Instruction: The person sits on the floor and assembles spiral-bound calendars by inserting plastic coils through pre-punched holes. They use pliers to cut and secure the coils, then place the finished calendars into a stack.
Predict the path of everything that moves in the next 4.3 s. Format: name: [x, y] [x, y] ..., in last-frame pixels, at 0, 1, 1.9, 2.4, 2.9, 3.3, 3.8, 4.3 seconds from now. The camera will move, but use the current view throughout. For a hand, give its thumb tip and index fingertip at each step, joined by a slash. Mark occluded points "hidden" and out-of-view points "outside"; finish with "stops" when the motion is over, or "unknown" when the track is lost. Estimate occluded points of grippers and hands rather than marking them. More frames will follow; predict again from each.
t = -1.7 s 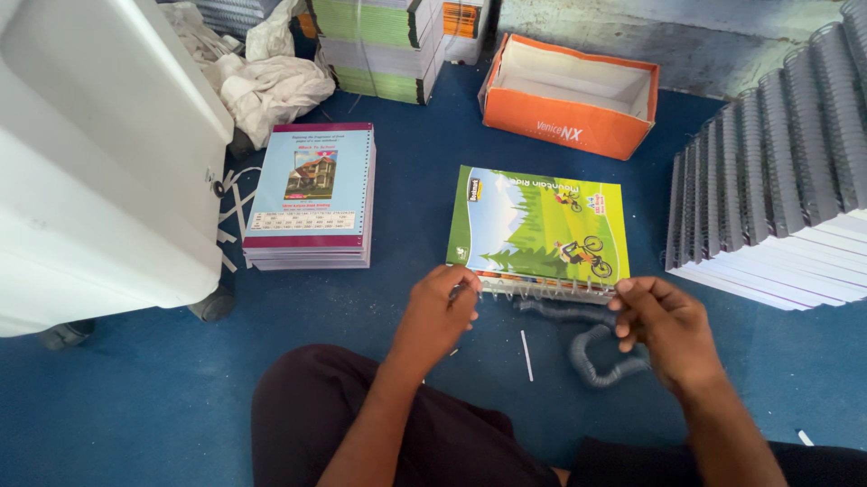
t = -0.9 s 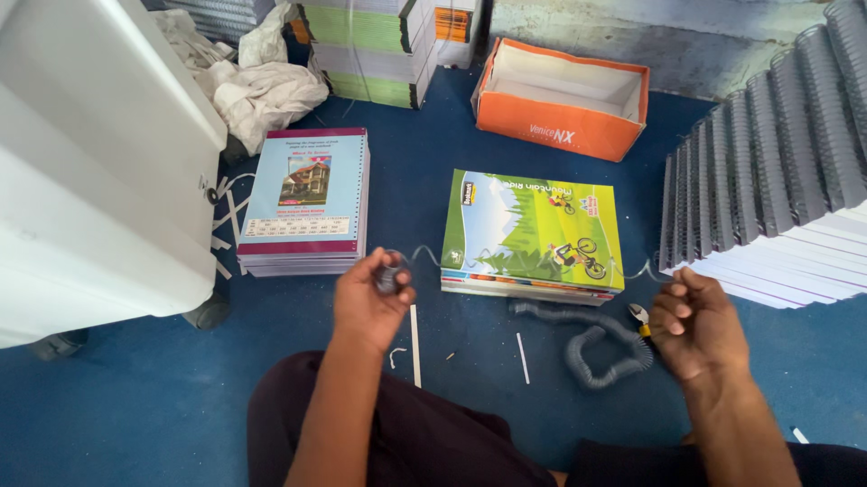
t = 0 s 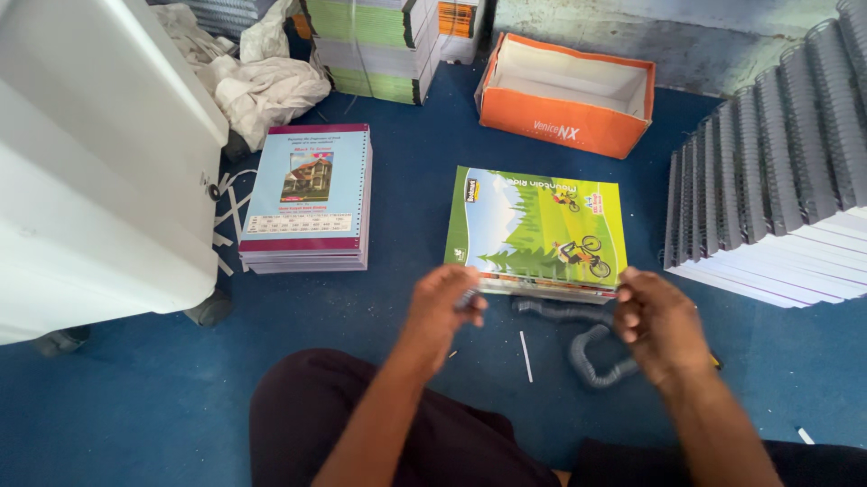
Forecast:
clear plastic spiral coil: [542, 285] [540, 288] [547, 304] [568, 301] [546, 276] [527, 257] [548, 281] [565, 291]
left hand: [473, 272]/[480, 282] [527, 305]/[522, 302] [547, 325]/[529, 301] [529, 322]/[522, 321] [416, 255]/[425, 261] [328, 249]/[340, 251] [461, 266]/[467, 271] [530, 308]/[534, 312]
right hand: [632, 272]/[632, 292] [574, 308]/[571, 297] [584, 300]/[575, 295] [632, 278]/[623, 280] [679, 274]/[672, 279] [727, 274]/[720, 279] [638, 274]/[635, 277] [599, 290]/[593, 279]

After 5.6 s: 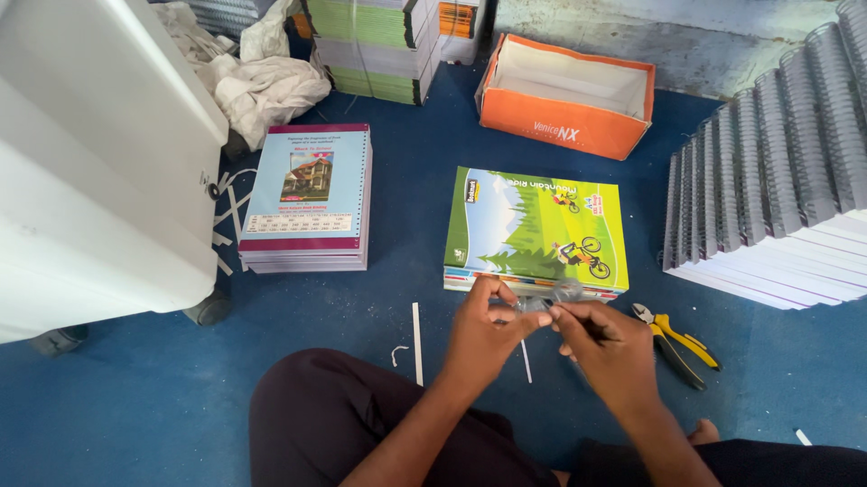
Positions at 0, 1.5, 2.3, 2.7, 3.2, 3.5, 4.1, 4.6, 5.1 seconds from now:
clear plastic spiral coil: [542, 300] [557, 294] [507, 259] [486, 260] [480, 274] [488, 269] [507, 290] [505, 314] [500, 307]
left hand: [541, 320]/[514, 305] [512, 303]/[510, 310] [385, 234]/[393, 242] [270, 236]/[279, 237] [235, 275]/[246, 272] [243, 264]/[256, 264] [441, 279]/[441, 289] [518, 306]/[524, 287] [498, 323]/[505, 299]
right hand: [559, 317]/[556, 308] [618, 285]/[610, 292] [661, 272]/[658, 281] [728, 271]/[726, 276] [782, 278]/[772, 281] [766, 278]/[755, 281] [589, 295]/[580, 292] [522, 330]/[519, 315] [529, 329]/[534, 341]

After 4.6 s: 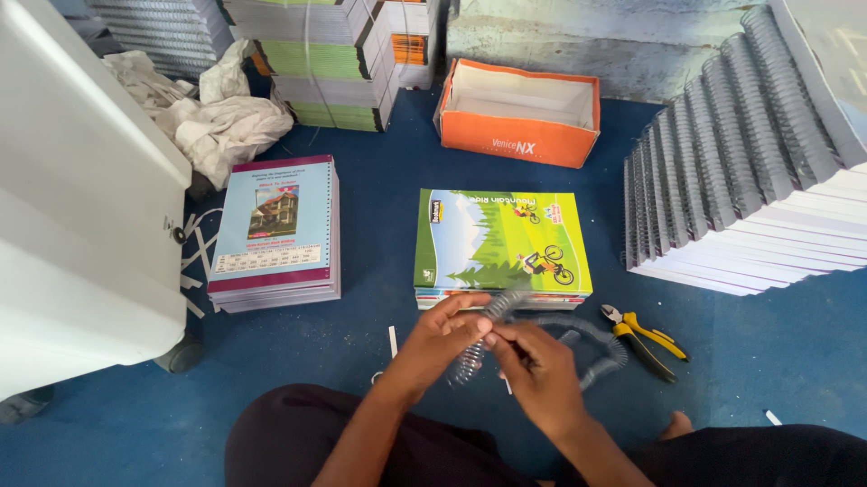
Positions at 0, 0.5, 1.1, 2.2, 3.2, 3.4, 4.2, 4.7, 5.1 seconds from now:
clear plastic spiral coil: [484, 327] [478, 321] [469, 354] [447, 358] stops
punched calendar with house cover: [275, 219] [275, 219] [275, 219] [275, 219] [272, 224] [271, 232] [280, 247] [306, 210] [336, 231]
left hand: [486, 321]/[493, 301] [471, 338]/[477, 313] [450, 358]/[460, 337] [339, 275]/[327, 255] [324, 262]/[306, 257] [326, 270]/[311, 265] [335, 277]/[318, 264] [289, 252]/[287, 245] [257, 249]/[316, 236]
right hand: [493, 343]/[489, 329] [501, 341]/[507, 352] [496, 345]/[509, 363] [500, 337]/[509, 353] [434, 299]/[440, 317] [371, 255]/[373, 262] [326, 261]/[328, 267] [349, 213]/[358, 214] [376, 224]/[388, 209]

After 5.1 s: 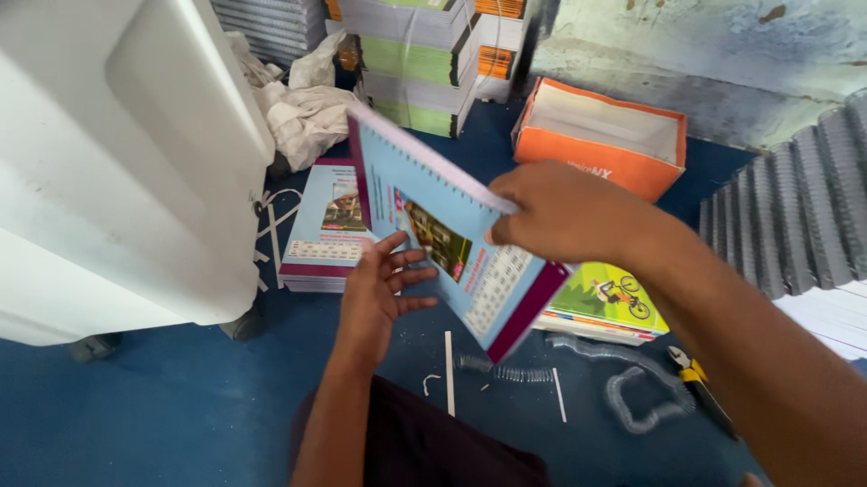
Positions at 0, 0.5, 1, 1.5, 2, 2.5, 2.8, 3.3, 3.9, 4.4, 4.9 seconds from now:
punched calendar with house cover: [447, 237] [478, 290] [542, 319] [539, 334] [539, 336] [541, 337] [586, 284] [616, 252] [613, 251] [616, 251] [611, 243]
left hand: [362, 242]/[406, 236] [329, 251]/[436, 269] [458, 295]/[472, 298] [459, 312]/[468, 312] [463, 316]/[468, 310] [466, 316]/[473, 309] [494, 286]/[496, 264] [520, 251]/[521, 224] [523, 252]/[510, 223] stops
right hand: [493, 236]/[499, 223] [600, 325]/[559, 292] [634, 364]/[595, 322] [604, 404]/[581, 366] [638, 348]/[630, 358] [615, 355]/[602, 359] [669, 325]/[661, 308] [673, 293]/[676, 274] [666, 288]/[682, 258] [668, 286]/[682, 263] [661, 285]/[670, 267]

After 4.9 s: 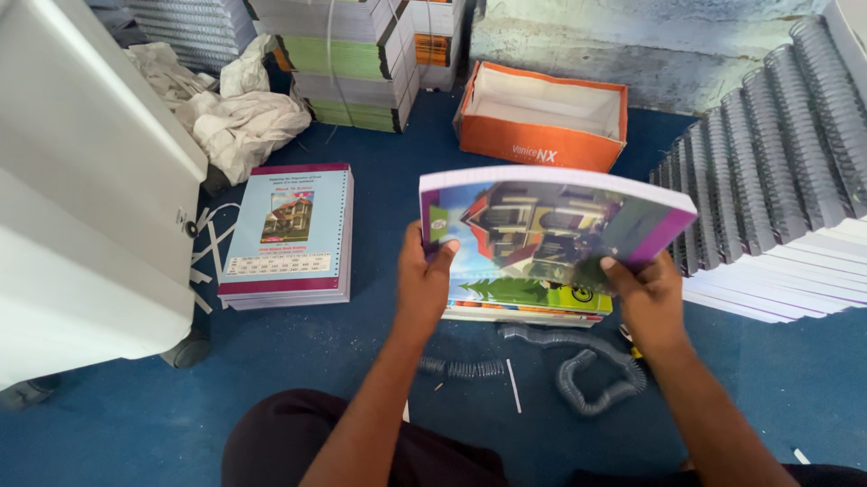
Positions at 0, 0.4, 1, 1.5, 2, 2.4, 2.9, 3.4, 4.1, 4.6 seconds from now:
clear plastic spiral coil: [462, 368] [462, 368] [462, 368] [462, 368] [462, 368] [462, 368] [462, 368] [483, 372] [490, 375] [444, 343]
punched calendar with house cover: [549, 227] [542, 241] [535, 260] [529, 265] stops
left hand: [456, 241]/[445, 222] [459, 243]/[451, 229] [461, 255]/[447, 245] [460, 262]/[442, 248] [460, 263]/[445, 248] [449, 246]/[414, 236] [422, 349]/[415, 351] [484, 385]/[470, 359] [482, 384]/[486, 364] [432, 355]/[441, 329]
right hand: [606, 264]/[613, 245] [616, 262]/[619, 239] [601, 276]/[600, 263] [596, 279]/[604, 273] [593, 277]/[598, 282] [602, 271]/[631, 270] [644, 274]/[663, 256] [643, 291]/[649, 271] [595, 309]/[604, 286] [464, 362]/[462, 351]

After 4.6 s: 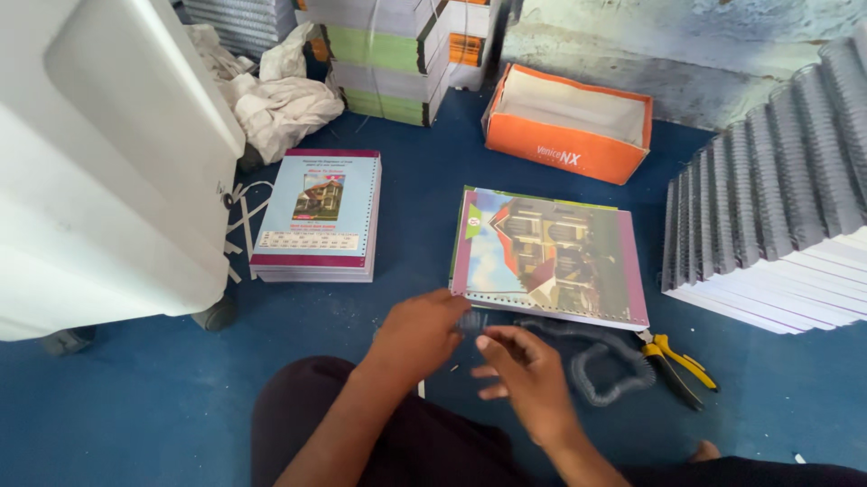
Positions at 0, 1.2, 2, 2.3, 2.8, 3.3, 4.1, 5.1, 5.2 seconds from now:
clear plastic spiral coil: [469, 323] [426, 302] [434, 312] [423, 324] [422, 328] [415, 336] [436, 313] [435, 307] [435, 305]
left hand: [454, 335]/[464, 312] [438, 309]/[438, 299] [448, 282]/[445, 309] [446, 288]/[450, 306] [447, 291]/[453, 309] [450, 290]/[454, 303] [441, 294]/[441, 295] [444, 286]/[440, 298] [446, 285]/[440, 295]
right hand: [485, 343]/[482, 335] [456, 312]/[449, 310] [455, 311]/[447, 314] [456, 310]/[448, 313] [458, 309]/[449, 315] stops

